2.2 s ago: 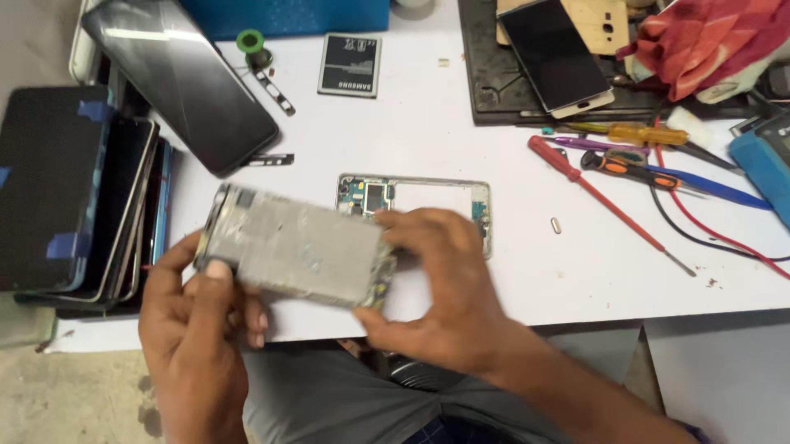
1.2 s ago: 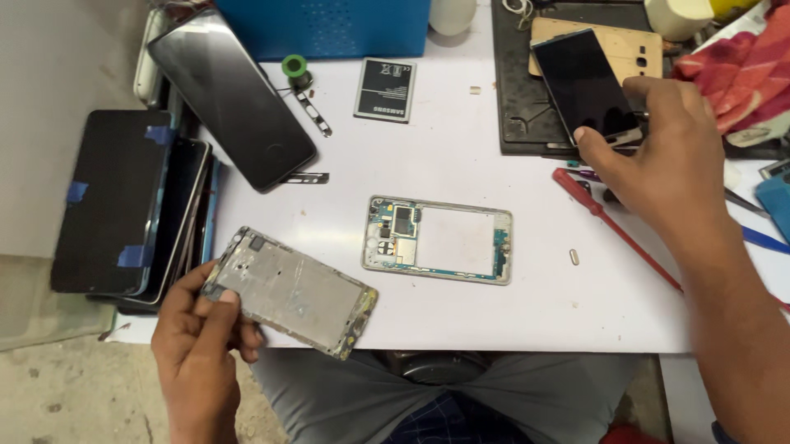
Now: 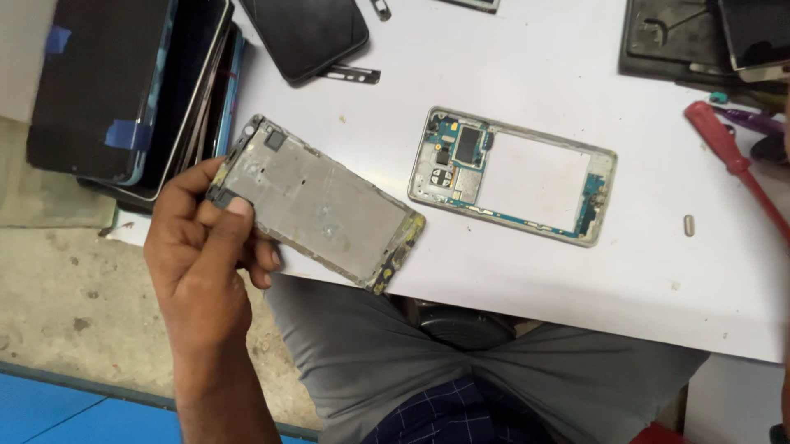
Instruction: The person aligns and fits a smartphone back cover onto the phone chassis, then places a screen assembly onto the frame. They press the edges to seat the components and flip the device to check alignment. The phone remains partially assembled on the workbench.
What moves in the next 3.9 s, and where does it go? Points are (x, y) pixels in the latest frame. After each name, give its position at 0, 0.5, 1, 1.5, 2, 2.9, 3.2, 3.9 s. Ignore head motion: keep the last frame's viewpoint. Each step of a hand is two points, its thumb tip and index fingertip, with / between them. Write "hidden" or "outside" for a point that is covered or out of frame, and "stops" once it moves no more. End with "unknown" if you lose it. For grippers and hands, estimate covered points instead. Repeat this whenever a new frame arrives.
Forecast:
grey metal phone mid-plate: (317, 203) (358, 236) (486, 223) (478, 217) (486, 228) (519, 138) (544, 124) (551, 121)
silver phone chassis with circuit board: (512, 176) (512, 176) (512, 176) (512, 176) (512, 176) (512, 176) (512, 176) (474, 213)
left hand: (241, 203)/(234, 168) (292, 243)/(283, 211) (421, 241)/(404, 209) (422, 234)/(407, 205) (425, 238)/(415, 208) (398, 243)/(383, 217) (425, 271)/(426, 226) (439, 276)/(451, 229)

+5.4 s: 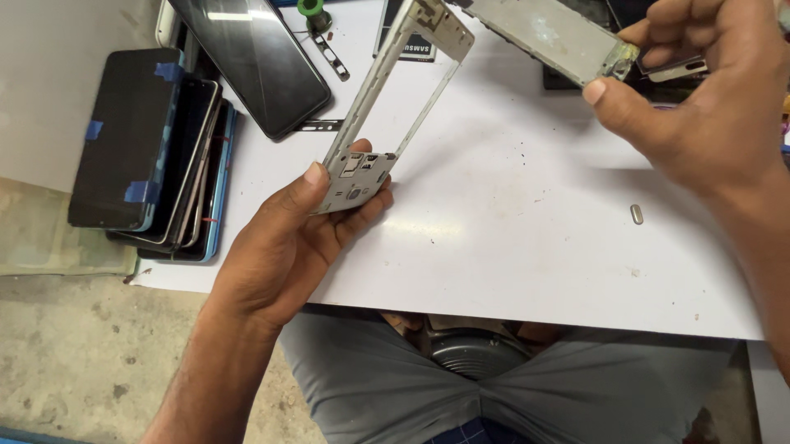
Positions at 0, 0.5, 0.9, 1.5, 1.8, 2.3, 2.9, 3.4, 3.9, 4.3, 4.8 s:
grey metal phone mid-plate: (548, 33) (579, 49) (517, 56) (491, 176) (479, 174) (462, 179) (424, 179) (427, 183) stops
silver phone chassis with circuit board: (393, 109) (480, 213) (459, 204) (367, 187) (367, 187) (411, 180) (434, 184) (437, 187) stops
left hand: (322, 171)/(369, 162) (441, 272)/(434, 177) (419, 258)/(378, 136) (382, 233)/(317, 98) (377, 225)/(316, 101) (371, 227)/(313, 108) (366, 224)/(314, 108) (364, 210)/(323, 111) (356, 210)/(324, 124) (355, 200)/(331, 129) (359, 207)/(337, 136)
right hand: (619, 95)/(666, 58) (607, 97)/(641, 68) (585, 115)/(624, 43) (566, 211)/(556, 111) (552, 211)/(538, 115) (532, 216)/(515, 124) (511, 219)/(496, 128) (520, 222)/(502, 139) (519, 233)/(503, 145) (512, 228)/(494, 139) (511, 229)/(494, 142)

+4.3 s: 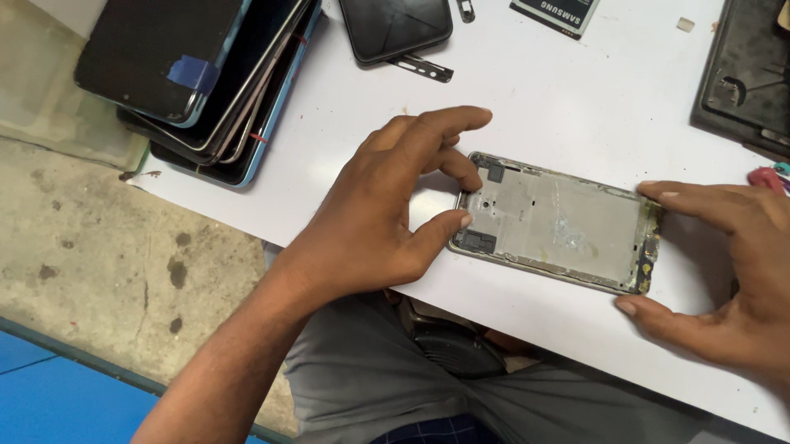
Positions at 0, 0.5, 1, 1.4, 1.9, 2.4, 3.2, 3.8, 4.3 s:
grey metal phone mid-plate: (558, 224) (554, 228) (567, 235) (564, 232) (566, 234) (570, 242) (563, 249) (563, 249) (570, 250)
silver phone chassis with circuit board: (554, 227) (551, 230) (562, 237) (560, 234) (557, 236) (558, 243) (551, 248) (551, 248) (558, 249)
left hand: (465, 219)/(486, 114) (462, 227)/(481, 125) (475, 253)/(498, 130) (467, 254)/(500, 139) (472, 280)/(506, 145) (474, 281)/(505, 160) (473, 288)/(504, 173) (472, 287)/(499, 164) (475, 291)/(502, 162)
right hand: (625, 306)/(666, 196) (622, 305)/(662, 199) (631, 310)/(677, 203) (624, 310)/(665, 194) (631, 324)/(661, 204) (675, 308)/(686, 235) (653, 285)/(655, 265) (668, 306)/(670, 248) (643, 340)/(678, 231)

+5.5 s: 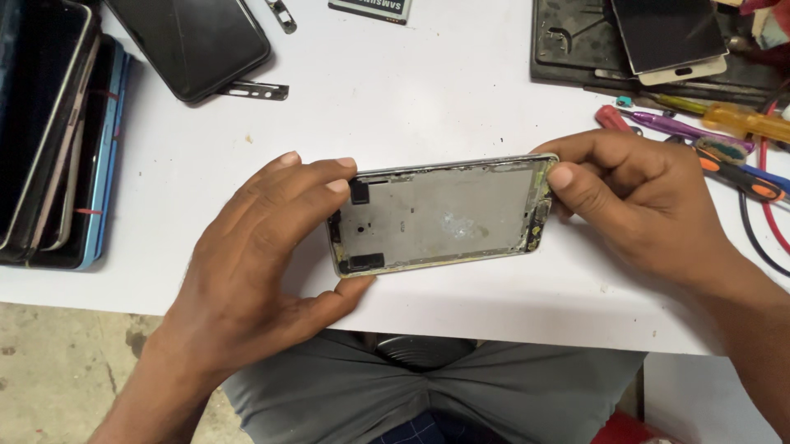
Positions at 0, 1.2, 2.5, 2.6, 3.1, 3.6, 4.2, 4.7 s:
grey metal phone mid-plate: (442, 216) (455, 228) (476, 222) (475, 221) (461, 219) (457, 207) (517, 218) (538, 226)
silver phone chassis with circuit board: (442, 217) (455, 230) (476, 223) (475, 222) (461, 220) (457, 209) (515, 244) (531, 250)
left hand: (372, 278)/(339, 187) (378, 290)/(349, 201) (388, 219)/(380, 171) (389, 212)/(388, 183) (383, 214)/(379, 196) (371, 210)/(367, 193) (581, 149)/(567, 128) (591, 159)/(583, 151)
right hand: (556, 173)/(536, 168) (555, 217)/(551, 225) (580, 183)/(565, 194) (575, 184)/(562, 197) (566, 189)/(550, 189) (560, 208)/(545, 206) (573, 203)/(562, 204) (570, 217)/(569, 224)

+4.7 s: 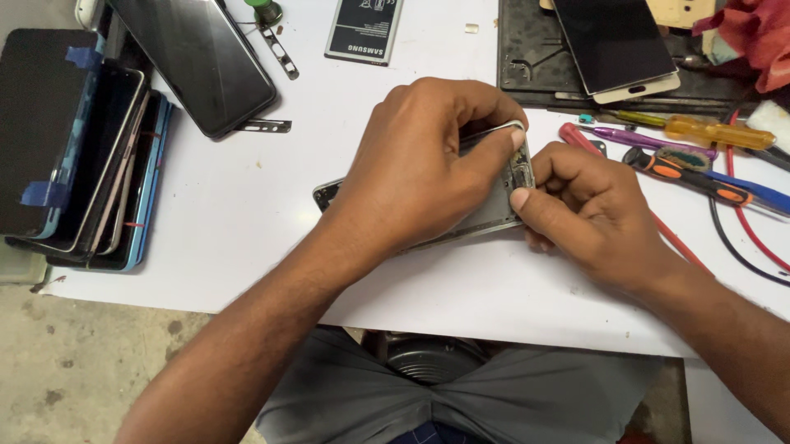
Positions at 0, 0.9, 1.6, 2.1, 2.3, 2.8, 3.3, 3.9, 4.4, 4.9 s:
grey metal phone mid-plate: (484, 207) (505, 210) (517, 213) (505, 217) (505, 218) (500, 220) (453, 213) (462, 127) (453, 130) (448, 137)
silver phone chassis with circuit board: (479, 231) (511, 233) (520, 236) (505, 234) (505, 232) (501, 232) (453, 229) (463, 129) (453, 132) (448, 139)
left hand: (512, 134)/(511, 130) (494, 184)/(497, 180) (504, 178)/(508, 176) (507, 160)/(508, 143) (511, 158)/(505, 155) (513, 154)/(506, 147) (504, 134)/(490, 125) (351, 152)/(350, 123) (358, 171)/(366, 173) (334, 139)/(351, 130)
right hand: (520, 200)/(522, 208) (542, 184)/(532, 166) (537, 182)/(535, 174) (522, 179)/(515, 176) (523, 181)/(513, 169) (517, 177)/(515, 174) (514, 185)/(514, 188) (557, 145)/(550, 155) (544, 141)/(540, 155) (540, 144)/(537, 156)

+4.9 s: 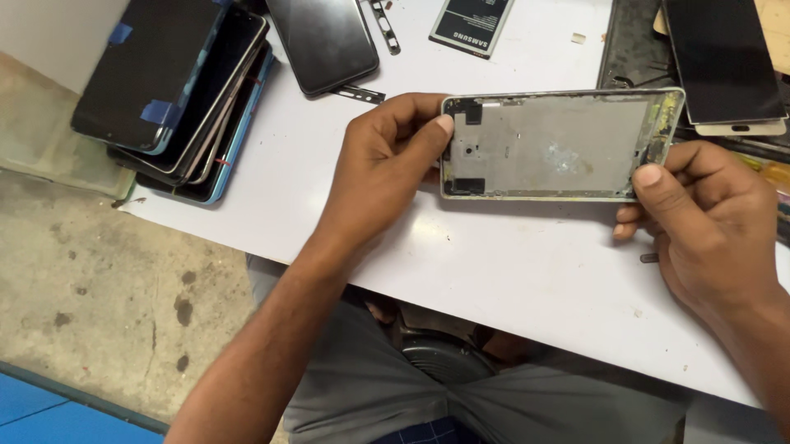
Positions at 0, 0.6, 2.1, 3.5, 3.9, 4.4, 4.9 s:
grey metal phone mid-plate: (555, 147) (551, 149) (435, 206) (407, 203) (418, 205) (428, 199) (443, 192)
silver phone chassis with circuit board: (555, 148) (551, 150) (433, 208) (407, 205) (417, 207) (426, 202) (442, 194)
black LCD screen panel: (723, 57) (723, 57) (723, 57) (717, 64) (634, 118) (525, 146) (525, 145)
left hand: (447, 125)/(461, 119) (446, 129)/(459, 126) (368, 233)/(359, 139) (341, 247)/(347, 132) (348, 244)/(350, 132) (353, 234)/(360, 127) (366, 229)/(377, 126)
right hand: (646, 173)/(637, 185) (643, 173)/(635, 179) (724, 119)/(764, 100) (762, 85)/(684, 49) (693, 177)/(599, 120) (557, 224)/(554, 134) (556, 208)/(547, 129)

